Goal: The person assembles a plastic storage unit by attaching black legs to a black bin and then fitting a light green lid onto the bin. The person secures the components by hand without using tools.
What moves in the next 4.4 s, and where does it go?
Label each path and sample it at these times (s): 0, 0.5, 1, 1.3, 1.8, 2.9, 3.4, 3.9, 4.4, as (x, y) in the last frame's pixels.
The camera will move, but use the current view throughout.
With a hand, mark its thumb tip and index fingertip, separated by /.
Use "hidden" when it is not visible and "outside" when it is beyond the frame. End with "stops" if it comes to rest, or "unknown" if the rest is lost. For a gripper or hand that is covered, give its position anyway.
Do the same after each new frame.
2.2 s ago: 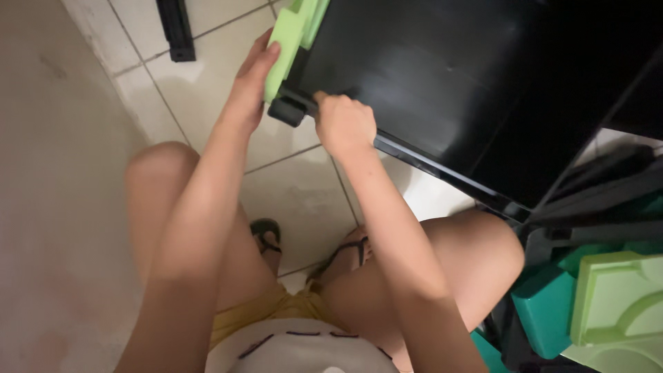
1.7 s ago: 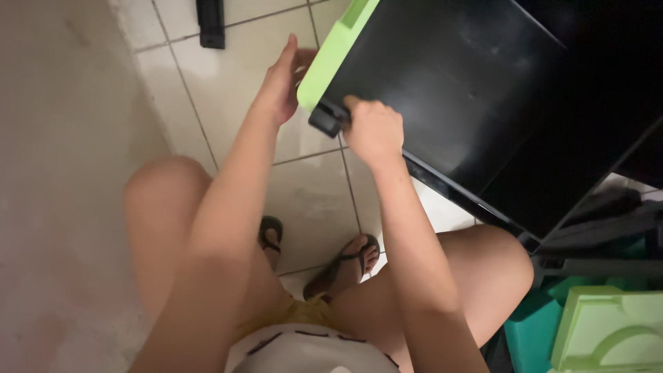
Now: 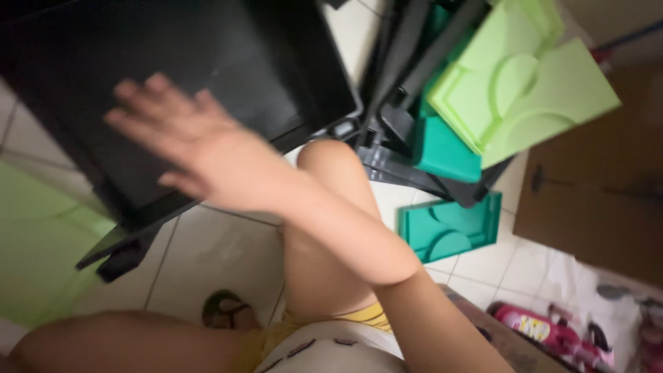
black plastic bin: (181, 88) (181, 88) (181, 88) (181, 88) (181, 88) (181, 88) (181, 88) (181, 88) (106, 43)
light green lid panel: (495, 70) (505, 87) (517, 55) (129, 128) outside outside outside outside outside
right hand: (181, 182)/(128, 117) (430, 129)/(451, 115) (456, 118)/(475, 98) (234, 275)/(251, 275) (113, 241)/(64, 211) (91, 110)/(47, 62) (25, 207)/outside (69, 311)/outside (65, 307)/(34, 261)

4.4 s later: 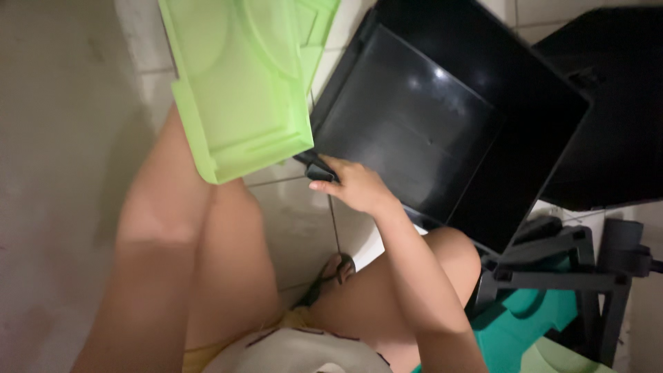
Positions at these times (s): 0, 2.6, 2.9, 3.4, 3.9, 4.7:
black plastic bin: (445, 119) (390, 100) (398, 104) (402, 107) (421, 105) (449, 112)
light green lid panel: (238, 57) hidden (267, 101) (264, 97) (289, 72) (317, 69)
right hand: (311, 182)/(322, 148) (338, 178)/(321, 164) (337, 179)/(322, 164) (336, 184)/(323, 168) (340, 189)/(326, 170) (337, 195)/(324, 170)

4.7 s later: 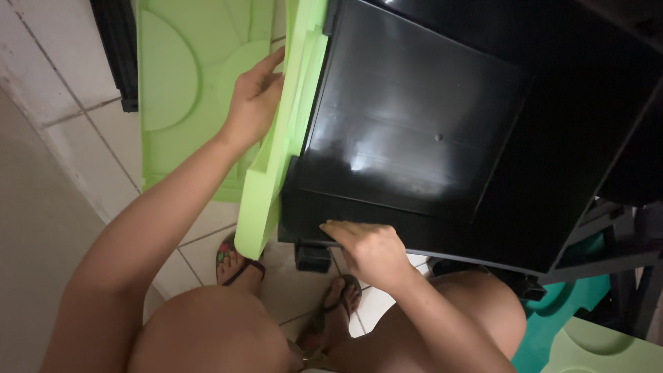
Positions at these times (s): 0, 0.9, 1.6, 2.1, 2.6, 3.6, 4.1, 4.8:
black plastic bin: (456, 135) (469, 148) (483, 157) (487, 156) (488, 156) (475, 148) (468, 143) (464, 140)
light green lid panel: (285, 109) (301, 96) (295, 93) (288, 87) (266, 87) (259, 92) (258, 84) (282, 96)
left hand: (287, 80)/(289, 50) (300, 72)/(299, 46) (298, 81)/(299, 50) (297, 82)/(303, 64) (265, 80)/(282, 73) (260, 72)/(279, 64) (261, 69)/(266, 48) (294, 78)/(290, 48)
right hand: (348, 249)/(326, 226) (346, 251)/(326, 229) (345, 262)/(327, 238) (343, 263)/(328, 239) (340, 265)/(328, 241) (340, 260)/(329, 236) (343, 257)/(332, 234) (340, 252)/(333, 232)

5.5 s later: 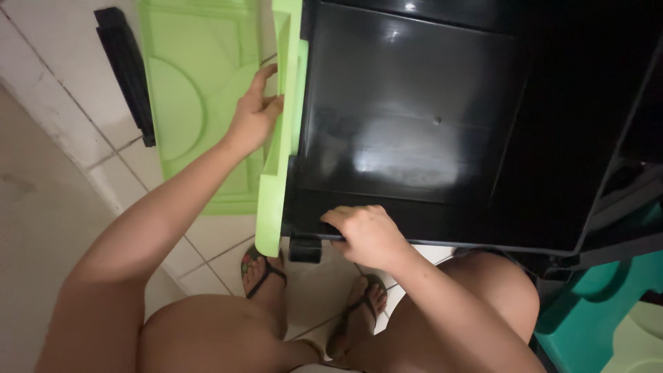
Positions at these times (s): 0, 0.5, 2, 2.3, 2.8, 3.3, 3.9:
black plastic bin: (454, 119) (459, 116) (412, 136) (403, 134) (411, 134) (427, 127) (454, 111)
light green lid panel: (286, 104) (283, 106) (286, 138) (288, 139) (289, 139) (286, 127) (298, 104)
left hand: (282, 98)/(276, 64) (283, 98)/(279, 66) (273, 125)/(276, 103) (277, 126)/(284, 107) (280, 128)/(288, 104) (275, 115)/(300, 118) (290, 103)/(312, 107)
right hand: (340, 244)/(327, 221) (340, 249)/(325, 226) (334, 222)/(316, 205) (329, 215)/(315, 202) (327, 215)/(318, 204) (336, 220)/(323, 202) (335, 226)/(327, 202)

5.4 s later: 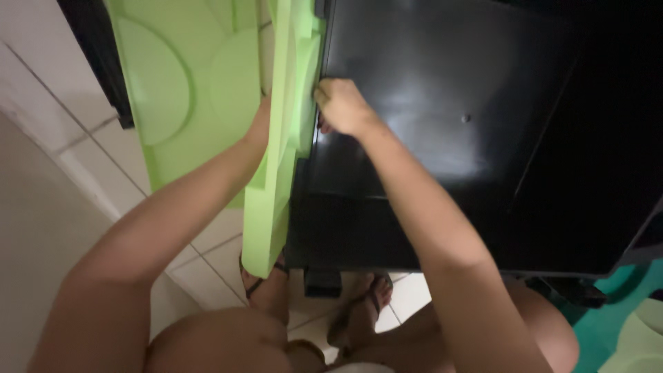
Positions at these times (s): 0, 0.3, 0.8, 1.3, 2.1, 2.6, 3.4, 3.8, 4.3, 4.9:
light green lid panel: (285, 109) (295, 106) (308, 117) (310, 109) (270, 97) (274, 87) (273, 82) (270, 90) (266, 87) (283, 93)
left hand: (298, 91)/(306, 94) (288, 94)/(303, 112) (290, 82)/(320, 90) (321, 70)/(289, 10) (276, 73)/(271, 4) (274, 46)/outside (272, 42)/outside (269, 46)/outside (269, 47)/outside (293, 74)/outside
right hand: (316, 90)/(318, 106) (318, 90)/(321, 107) (316, 86)/(315, 98) (316, 88)/(320, 95) (322, 55)/(326, 96) (323, 57)/(325, 95) (322, 59)/(323, 95) (321, 58)/(324, 94) (320, 57)/(324, 94) (323, 49)/(323, 92)

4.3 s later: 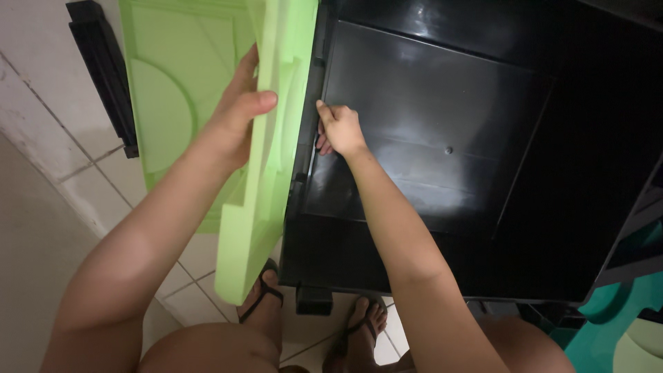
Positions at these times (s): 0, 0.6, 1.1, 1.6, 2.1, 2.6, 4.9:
light green lid panel: (269, 130) (284, 135) (288, 148) (295, 150) (298, 137) (294, 113) (293, 128)
left hand: (273, 101)/(267, 47) (293, 122)/(284, 54) (306, 118)/(289, 49) (306, 121)/(293, 64) (313, 113)/(294, 56) outside (317, 113)/(294, 41)
right hand: (318, 101)/(321, 132) (320, 95)/(320, 131) (313, 105)/(319, 133) (314, 109)/(318, 132) (317, 111)/(315, 127) (307, 102)/(309, 125) unknown

